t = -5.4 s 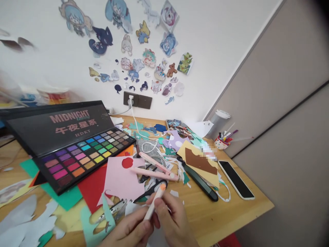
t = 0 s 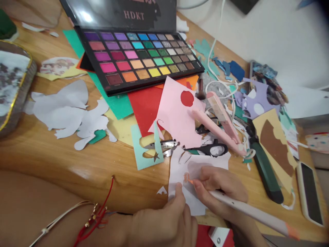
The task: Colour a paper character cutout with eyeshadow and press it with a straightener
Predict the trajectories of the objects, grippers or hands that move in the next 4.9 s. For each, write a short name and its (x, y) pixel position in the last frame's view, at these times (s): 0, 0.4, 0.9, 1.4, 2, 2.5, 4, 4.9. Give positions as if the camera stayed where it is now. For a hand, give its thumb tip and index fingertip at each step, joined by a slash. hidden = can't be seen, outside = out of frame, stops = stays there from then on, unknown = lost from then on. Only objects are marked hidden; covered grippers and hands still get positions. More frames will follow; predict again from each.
white marker with orange tip: (239, 207) (260, 191) (248, 196) (249, 198) (249, 198) (248, 200) (250, 202) (253, 202)
left hand: (184, 229)/(186, 209) (183, 230)/(181, 213) (182, 238)/(187, 229) (182, 236)/(187, 226) (184, 227)/(183, 225) (183, 231)/(183, 228) (182, 239)/(186, 227) (183, 234)/(187, 224)
right hand: (196, 177)/(214, 198) (215, 175)/(232, 190) (204, 174)/(220, 185) (205, 172)/(211, 189) (205, 172)/(211, 191) (202, 172)/(208, 192) (203, 172)/(211, 193) (205, 172)/(213, 196)

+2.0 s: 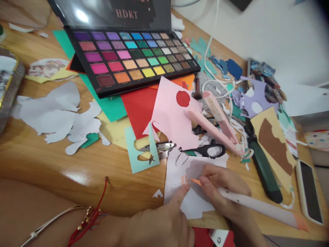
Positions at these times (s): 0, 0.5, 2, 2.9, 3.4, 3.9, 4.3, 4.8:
white marker with orange tip: (247, 201) (245, 202) (248, 205) (250, 205) (251, 203) (253, 203) (257, 195) (255, 198)
left hand: (180, 232)/(180, 228) (180, 235)/(181, 232) (179, 243)/(183, 231) (180, 238)/(185, 228) (180, 239)/(186, 227) (178, 238)/(184, 229) (175, 234)/(177, 225) (174, 235)/(176, 226)
right hand: (201, 174)/(208, 194) (199, 174)/(205, 194) (200, 173)/(209, 195) (202, 174)/(210, 198) (205, 172)/(217, 197) (206, 175)/(219, 199) (208, 175)/(219, 188) unknown

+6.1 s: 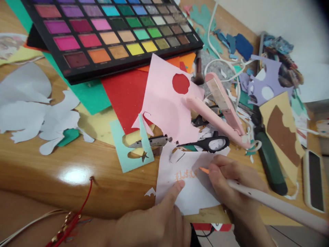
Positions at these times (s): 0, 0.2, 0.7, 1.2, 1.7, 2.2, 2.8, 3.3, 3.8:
white marker with orange tip: (262, 198) (260, 201) (263, 197) (261, 197) (263, 198) (275, 167) outside (325, 240) outside
left hand: (171, 233)/(175, 222) (172, 233)/(174, 221) (173, 236)/(173, 224) (173, 235)/(175, 224) (173, 233)/(175, 222) outside/(178, 246) outside outside (196, 223)/(215, 218)
right hand: (211, 162)/(219, 182) (205, 168)/(217, 192) (209, 166)/(223, 188) (209, 168)/(226, 192) (211, 168)/(230, 191) (228, 152)/(238, 170) (274, 208)/(291, 227) (285, 205)/(289, 213) (321, 243)/(292, 232)

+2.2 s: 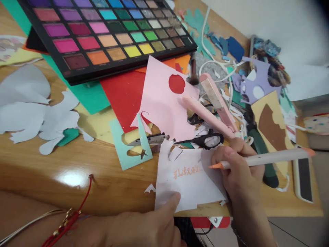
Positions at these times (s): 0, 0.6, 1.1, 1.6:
white marker with orange tip: (263, 159) outside (304, 219) outside
left hand: outside/(177, 239) outside outside (193, 215)/(211, 209)
right hand: (222, 148)/(231, 164) (262, 195)/(276, 211) (271, 192)/(276, 199) (301, 222)/(278, 215)

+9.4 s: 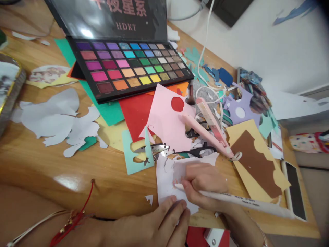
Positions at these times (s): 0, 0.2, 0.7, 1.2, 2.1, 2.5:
white paper scrap: (177, 182) (177, 184) (177, 184) (177, 185) (198, 198) (198, 198)
slim white pen: (239, 202) (237, 202) (238, 203) (240, 200) (253, 187) (240, 182)
left hand: outside/(186, 233) outside/(184, 235) outside/(185, 233) outside/(184, 236) (195, 199)/(190, 206) (199, 202)/(196, 206)
right hand: (182, 180)/(210, 195) (184, 180)/(211, 198) (185, 176)/(210, 195) (186, 181)/(214, 193) (223, 182)/(228, 191) (220, 173)/(201, 178)

